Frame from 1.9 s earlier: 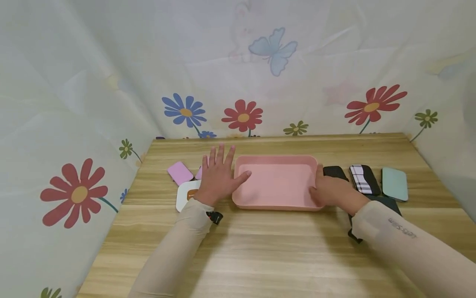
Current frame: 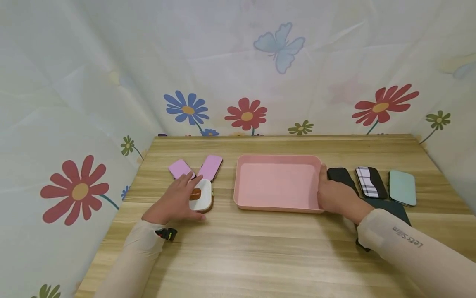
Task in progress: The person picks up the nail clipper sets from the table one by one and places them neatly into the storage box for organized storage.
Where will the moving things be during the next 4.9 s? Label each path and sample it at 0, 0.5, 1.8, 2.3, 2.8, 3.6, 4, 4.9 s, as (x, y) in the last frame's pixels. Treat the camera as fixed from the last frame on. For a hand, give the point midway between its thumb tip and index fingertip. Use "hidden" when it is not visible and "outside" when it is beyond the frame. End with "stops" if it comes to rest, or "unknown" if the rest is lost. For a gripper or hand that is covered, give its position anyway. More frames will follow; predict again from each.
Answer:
white square case with brown label: (199, 195) (197, 196) (229, 179) (248, 174) (256, 172) (257, 178) stops
left hand: (209, 194) (206, 196) (235, 181) (254, 175) (262, 174) (263, 179) (263, 180) (259, 178)

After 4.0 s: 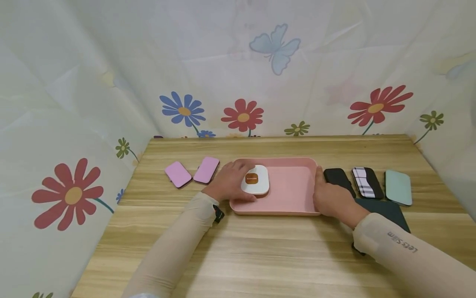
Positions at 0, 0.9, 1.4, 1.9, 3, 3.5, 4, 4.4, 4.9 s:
pink nail clipper case: (206, 170) (206, 170) (206, 170) (206, 170) (213, 169) (214, 172) (216, 176) (215, 177) (223, 169)
left hand: (260, 181) (256, 179) (253, 178) (238, 171) (222, 172) (222, 174) (223, 178) (222, 178) (230, 170)

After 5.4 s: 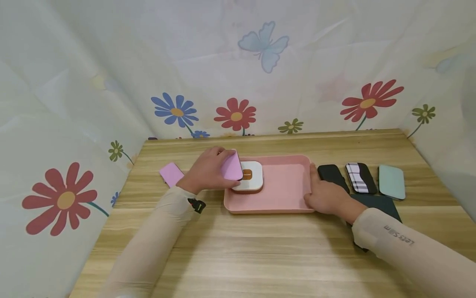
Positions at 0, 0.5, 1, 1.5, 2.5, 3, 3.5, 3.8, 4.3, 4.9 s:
pink nail clipper case: (231, 166) (258, 168) (282, 174) (292, 177) (302, 180) (302, 180) (302, 177) (303, 177) (302, 176) (298, 176)
left hand: (241, 167) (266, 170) (288, 175) (298, 178) (305, 184) (302, 185) (301, 183) (302, 182) (300, 179) (281, 166)

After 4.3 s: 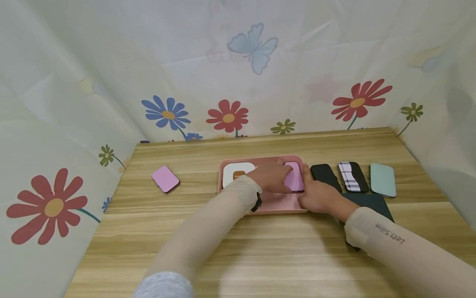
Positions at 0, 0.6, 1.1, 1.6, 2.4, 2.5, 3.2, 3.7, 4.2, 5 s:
pink nail clipper case: (166, 179) (166, 179) (166, 179) (166, 179) (166, 179) (166, 179) (165, 178) (166, 179) (169, 178) (183, 176)
left hand: (293, 179) (274, 166) (248, 163) (224, 164) (188, 167) (185, 168) (175, 175) (176, 177) (180, 176) (194, 173)

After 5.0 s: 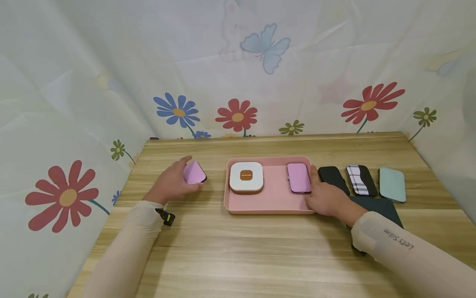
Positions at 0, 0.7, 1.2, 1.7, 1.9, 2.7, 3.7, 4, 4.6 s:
pink nail clipper case: (193, 172) (215, 169) (232, 168) (251, 168) (258, 170) (276, 178) (282, 181) stops
left hand: (202, 170) (224, 169) (240, 168) (258, 170) (266, 172) (281, 178) (287, 183) stops

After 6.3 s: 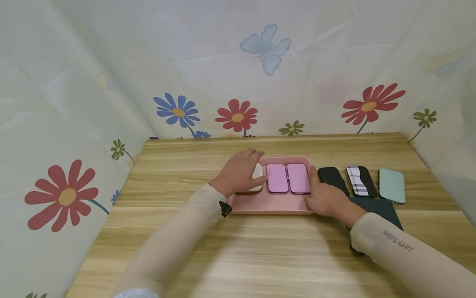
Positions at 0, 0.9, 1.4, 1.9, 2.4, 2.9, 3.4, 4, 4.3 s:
left hand: (268, 164) (236, 172) (237, 181) (234, 180) stops
right hand: (311, 178) (311, 179) (311, 178) (310, 179) (309, 179) (314, 171) (324, 176) (325, 184) (325, 184)

